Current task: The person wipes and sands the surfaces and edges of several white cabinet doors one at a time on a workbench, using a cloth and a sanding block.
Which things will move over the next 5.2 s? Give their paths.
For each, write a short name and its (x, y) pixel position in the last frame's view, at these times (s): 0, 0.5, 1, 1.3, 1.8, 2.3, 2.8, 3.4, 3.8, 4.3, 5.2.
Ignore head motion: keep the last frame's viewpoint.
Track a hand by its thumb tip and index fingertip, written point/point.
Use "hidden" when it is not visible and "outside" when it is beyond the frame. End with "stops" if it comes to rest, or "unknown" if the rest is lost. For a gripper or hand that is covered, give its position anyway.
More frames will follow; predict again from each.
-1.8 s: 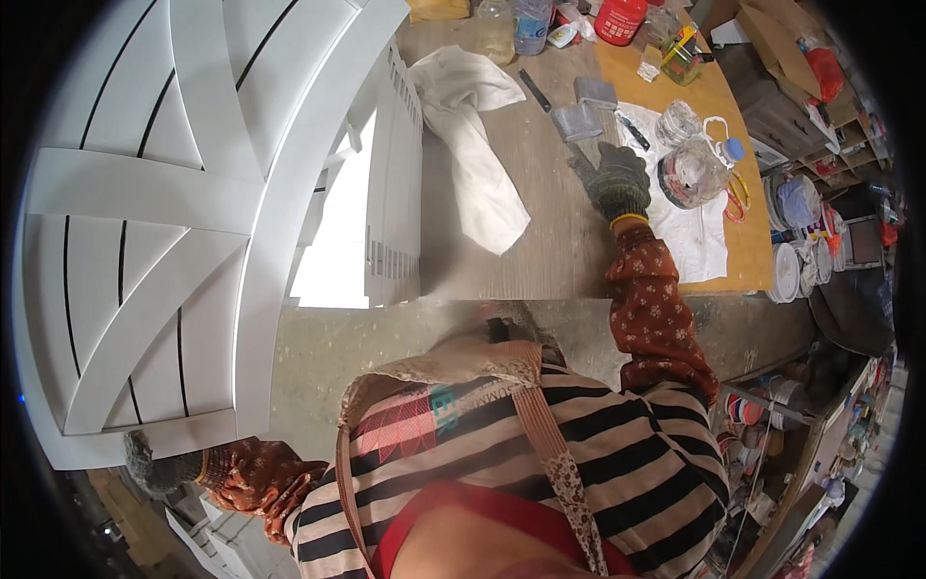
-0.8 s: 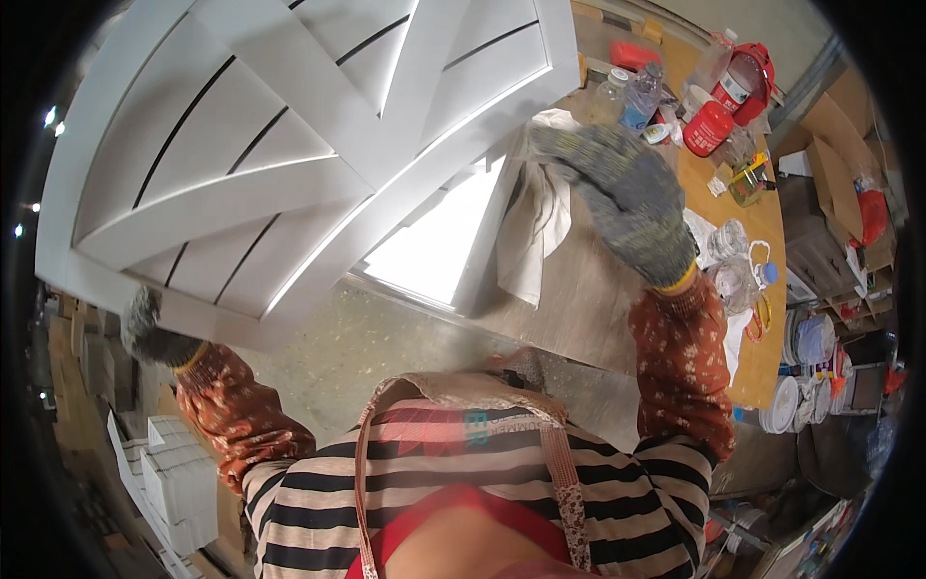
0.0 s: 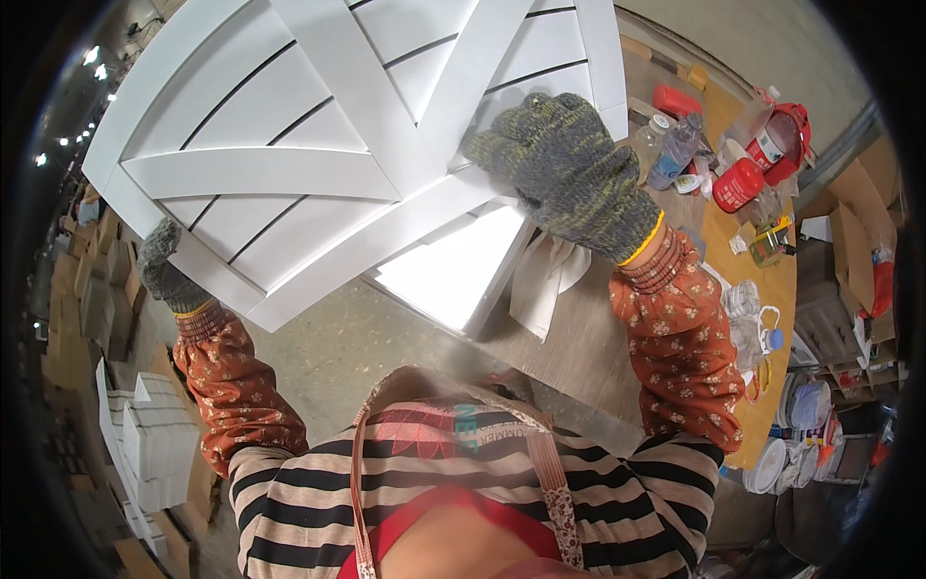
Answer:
white cabinet door with cross braces: (354, 101) (376, 94) (381, 92) (397, 88) (390, 98) (354, 106) (361, 112) (385, 117) (427, 116) (426, 101) (480, 126)
thin dark metal blade: (466, 164) (475, 162) (483, 167) (495, 169) (476, 188) (482, 168) (498, 157) (548, 151) (626, 206) (577, 237) (632, 131)
left hand: (172, 246)/(169, 235) (174, 251)/(176, 238) (171, 251)/(178, 235) (176, 250)/(187, 233) (171, 265)/(197, 238) (181, 303)/(203, 271) (240, 284)/(261, 252) (308, 237)/(309, 221) (361, 230)/(332, 203) (361, 226)/(329, 193) (403, 280)/(407, 262)
right hand: (510, 178)/(473, 141) (516, 177)/(485, 138) (526, 168)/(486, 142) (537, 174)/(509, 151) (499, 194)/(479, 178) (509, 175)/(488, 153) (520, 167)/(504, 147) (574, 168)/(559, 146) (631, 222)/(629, 216) (587, 257)/(586, 248) (641, 157)/(644, 145)

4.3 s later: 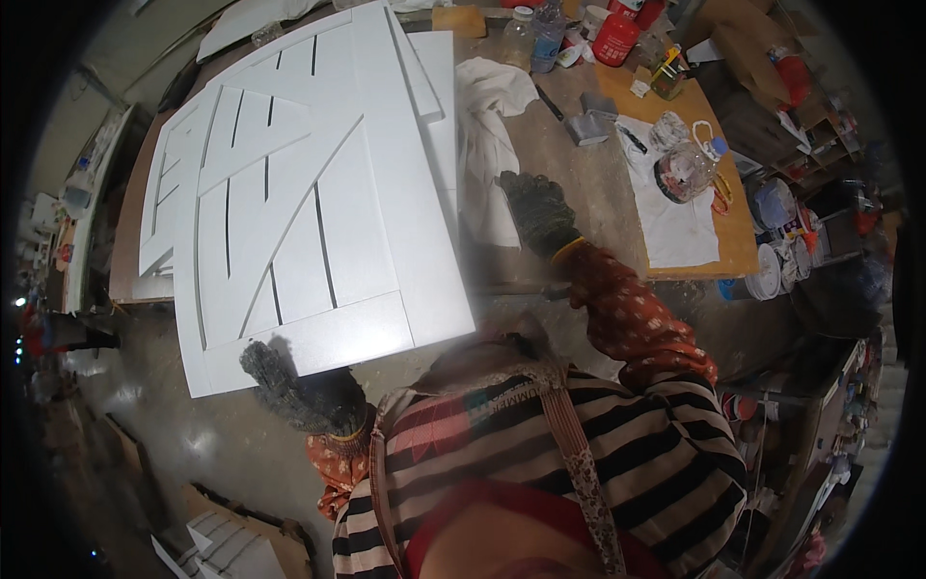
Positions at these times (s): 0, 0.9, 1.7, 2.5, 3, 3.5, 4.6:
white cabinet door with cross braces: (289, 166) (347, 130) (348, 126) (306, 149) (259, 168) (243, 169) (296, 163)
white wiping cloth: (489, 130) (489, 130) (489, 130) (489, 130) (489, 130) (460, 11) (437, 21)
thin dark metal blade: (501, 181) (560, 82) (481, 70) (616, 131) hidden hidden hidden
left hand: (322, 340)/(273, 341) (374, 328)/(363, 306) (363, 328)/(361, 292) (214, 374)/(205, 317) (249, 374)/(232, 351) (264, 353)/(253, 334) (204, 330)/(195, 314)
right hand: (521, 196)/(514, 187) (563, 108)/(558, 88) (471, 97)/(479, 71) (618, 151)/(627, 145) (483, 115)/(477, 72) (495, 25)/(489, 16) (457, 23)/(447, 17)

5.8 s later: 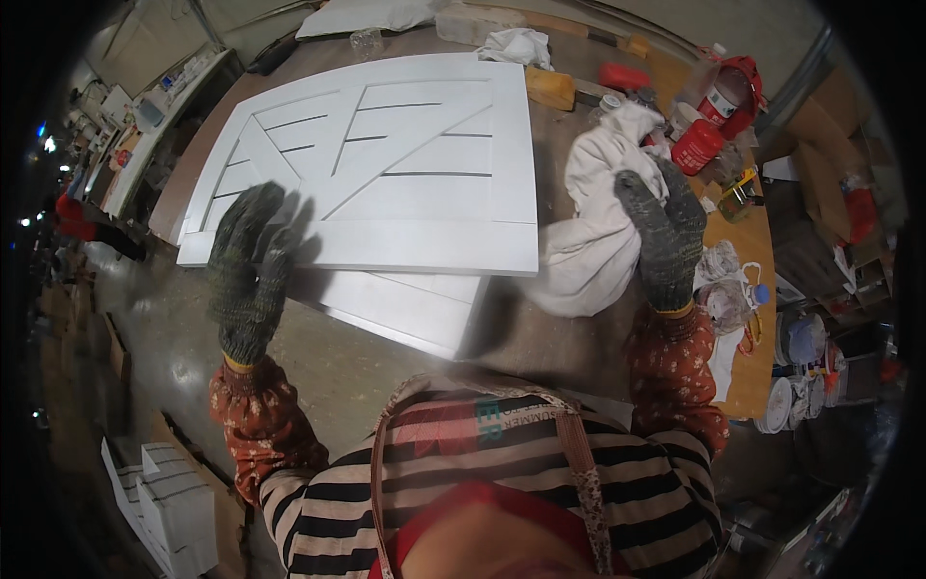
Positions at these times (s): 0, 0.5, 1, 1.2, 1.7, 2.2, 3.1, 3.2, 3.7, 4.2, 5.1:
white cabinet door with cross braces: (347, 159) (353, 154) (353, 156) (363, 145) (355, 146) (353, 140) (355, 149) (344, 152) stops
white wiping cloth: (605, 210) (541, 230) (533, 311) (545, 317) (555, 319) stops
shiny scraper knife with black grip: (684, 261) (684, 261) (684, 261) (684, 261) (684, 261) (673, 249) (598, 218) (569, 218) (499, 239) (508, 234) (507, 238)
left hand: (283, 238)/(277, 193) (343, 238)/(341, 205) (329, 233)/(328, 204) (309, 231)/(317, 207) (298, 235)/(305, 208) (290, 242)/(299, 213) (329, 247)/(331, 206) (346, 261)/(336, 205) (374, 290)/(339, 203) stops
right hand: (617, 185)/(627, 161) (491, 111)/(498, 92) (547, 282)/(544, 255) (553, 300)/(561, 265) (681, 297)/(687, 291) (679, 260)/(680, 260) (620, 233)/(597, 249) (606, 236)/(581, 247) (557, 257)/(524, 237) (556, 255)/(535, 256) (537, 259)/(519, 251)

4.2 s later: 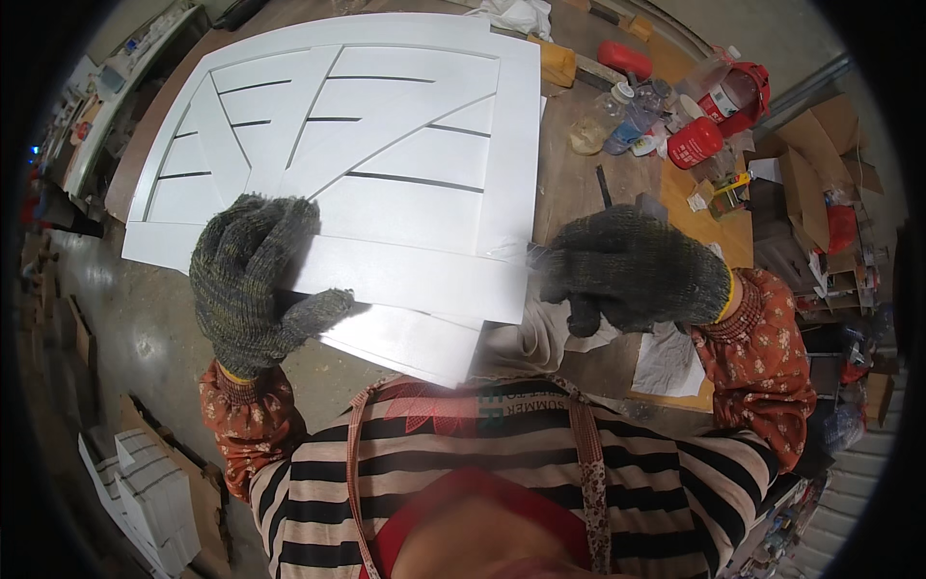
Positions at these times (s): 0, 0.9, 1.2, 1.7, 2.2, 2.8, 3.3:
shiny scraper knife with black grip: (518, 253) (510, 251) (515, 240) (507, 253) (502, 241) (505, 216) (501, 238)
right hand: (569, 278)/(540, 270) (542, 275)/(518, 259) (565, 282)/(539, 247) (551, 261)/(526, 222) (549, 245)/(521, 205) (545, 235)/(514, 198) (546, 233)/(513, 197)

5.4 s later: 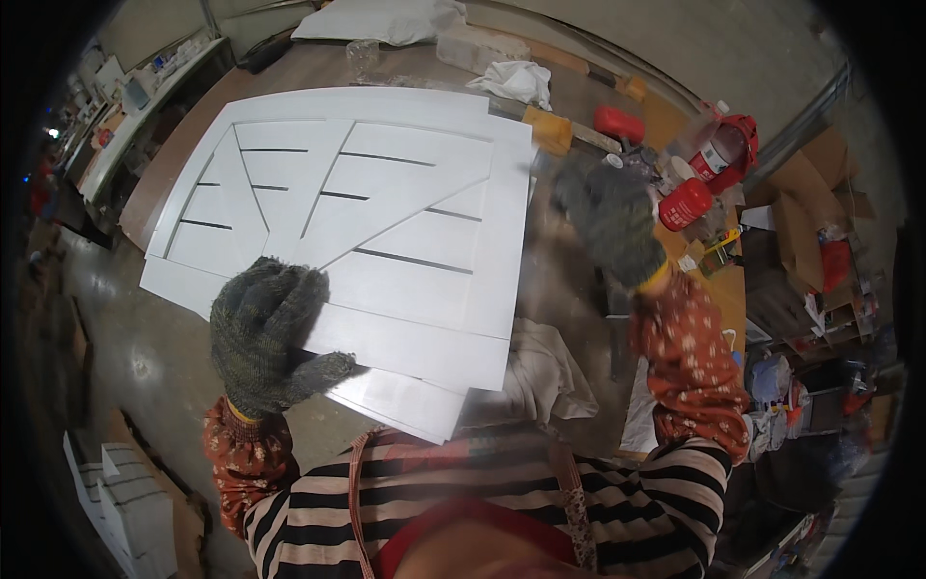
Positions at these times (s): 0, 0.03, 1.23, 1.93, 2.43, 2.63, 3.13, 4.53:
white cabinet door with cross braces: (318, 203) (318, 202) (327, 202) (315, 230) (299, 231) (302, 232) (294, 246) (299, 225)
shiny scraper knife with black grip: (541, 162) (539, 131) (456, 61) (494, 157) (519, 159) (527, 160) (529, 176) hidden
left hand: (358, 363)/(318, 277) (358, 362)/(318, 276) (255, 358)/(232, 318) (247, 374)/(208, 349) (205, 352)/(175, 323) (210, 358)/(179, 324) (202, 387)/(175, 336) (231, 372)/(210, 343)
right hand: (570, 198)/(558, 174) (572, 180)/(559, 157) (477, 85)/(470, 79) (527, 203)/(509, 182) (538, 217)/(520, 199) (544, 214)/(528, 200) (543, 245)/(531, 229) (681, 341)/(685, 337)

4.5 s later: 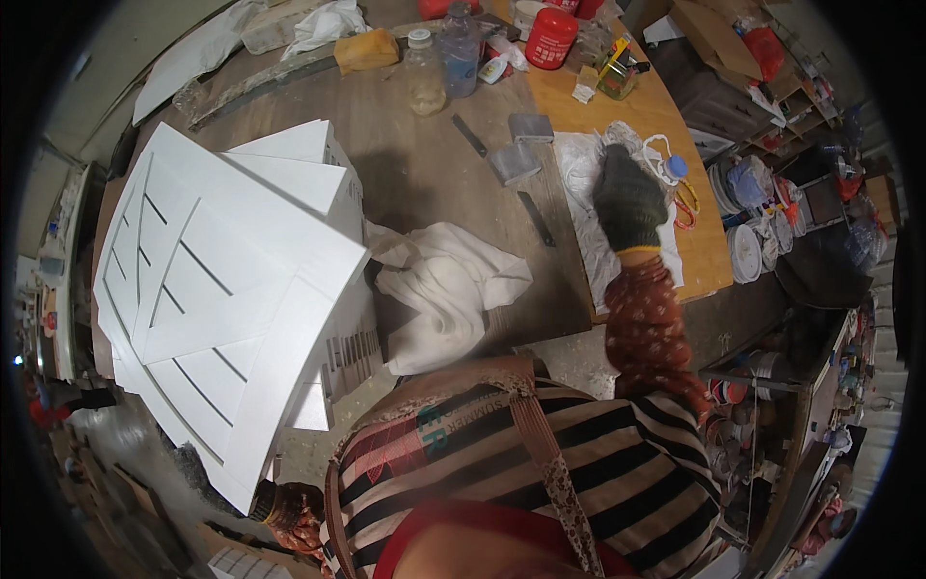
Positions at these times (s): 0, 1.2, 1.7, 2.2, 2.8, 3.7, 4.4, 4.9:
white cabinet door with cross braces: (181, 275) (167, 279) (165, 265) (162, 263) (167, 257) (173, 272) (166, 322) (184, 357)
white wiping cloth: (446, 289) (291, 257) (309, 207) (300, 153) (328, 108) (363, 59) (130, 346) (159, 448)
left hand: (199, 425)/(176, 414) (225, 437)/(204, 401) (240, 425)/(199, 413) (230, 420)/(193, 419) (222, 421)/(191, 418) (187, 444)/(183, 425) (270, 432)/(262, 415) (265, 438)/(262, 417)
right hand: (604, 166)/(608, 160) (300, 244)/(277, 206) (319, 266)/(276, 206) (349, 167)/(301, 150) (372, 177)/(325, 151) (418, 80)/(374, 42) (150, 345)/(136, 354) (169, 415)/(160, 435)

